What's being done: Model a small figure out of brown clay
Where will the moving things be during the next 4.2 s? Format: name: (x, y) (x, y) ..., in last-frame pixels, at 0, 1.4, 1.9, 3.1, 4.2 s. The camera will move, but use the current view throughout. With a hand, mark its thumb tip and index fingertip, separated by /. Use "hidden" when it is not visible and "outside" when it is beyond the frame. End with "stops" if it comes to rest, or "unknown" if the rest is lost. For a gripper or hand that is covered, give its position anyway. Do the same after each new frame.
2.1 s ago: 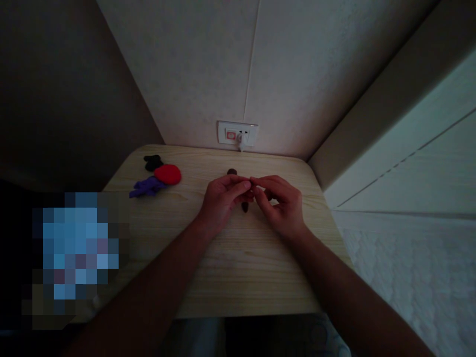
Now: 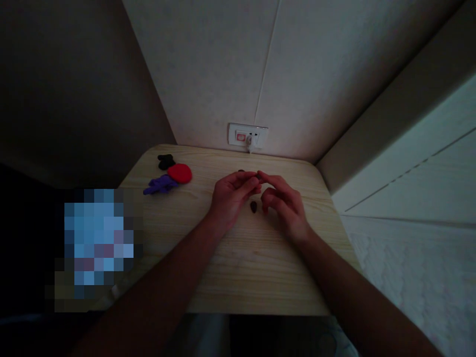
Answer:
right hand: (264, 197)/(258, 174) (255, 204)/(254, 172) (255, 206)/(254, 171) (266, 186)/(267, 181) (266, 186)/(268, 183)

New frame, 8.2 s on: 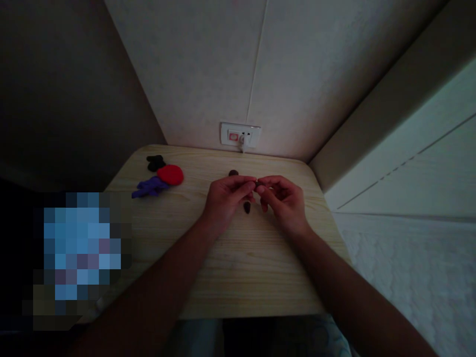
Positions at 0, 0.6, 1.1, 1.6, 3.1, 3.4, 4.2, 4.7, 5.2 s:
left hand: (260, 184)/(255, 181) (258, 182)/(254, 176) (258, 182)/(254, 177) (259, 183)/(256, 180) (259, 188)/(258, 189) (260, 188)/(259, 191) (258, 188)/(255, 184) (261, 189)/(256, 182) (259, 185)/(257, 187)

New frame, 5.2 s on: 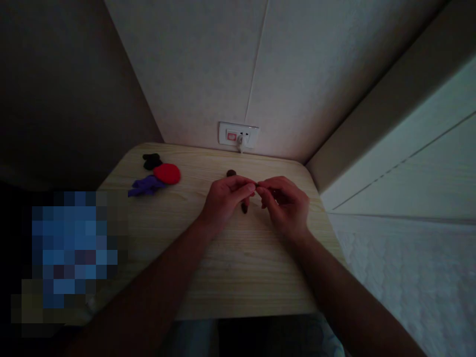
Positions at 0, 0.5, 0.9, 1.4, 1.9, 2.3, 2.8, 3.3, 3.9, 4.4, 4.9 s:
right hand: (258, 190)/(255, 187) (258, 191)/(255, 188) (257, 191)/(251, 187) (255, 193)/(247, 183) (257, 190)/(247, 179) (257, 190)/(248, 177) (256, 189)/(253, 182) (255, 190)/(249, 178) (255, 188)/(251, 172) (259, 182)/(255, 184) (256, 185)/(253, 185)

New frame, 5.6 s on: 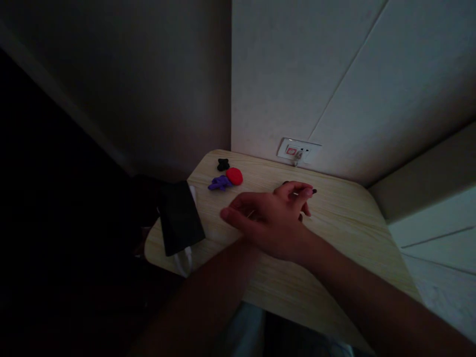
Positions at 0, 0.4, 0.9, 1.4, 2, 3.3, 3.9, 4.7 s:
left hand: (313, 188)/(310, 189) (321, 189)/(316, 195) (322, 187)/(313, 194) (313, 186)/(310, 193) (321, 192)/(310, 191) (320, 199)/(314, 197) (316, 199)/(312, 196) (321, 201)/(312, 194)
right hand: (219, 210)/(234, 224) (175, 243)/(204, 246) (178, 245)/(203, 247) (299, 179)/(297, 183) (314, 196)/(312, 186) (316, 199)/(314, 198) (313, 200)/(310, 197) (322, 203)/(316, 193)

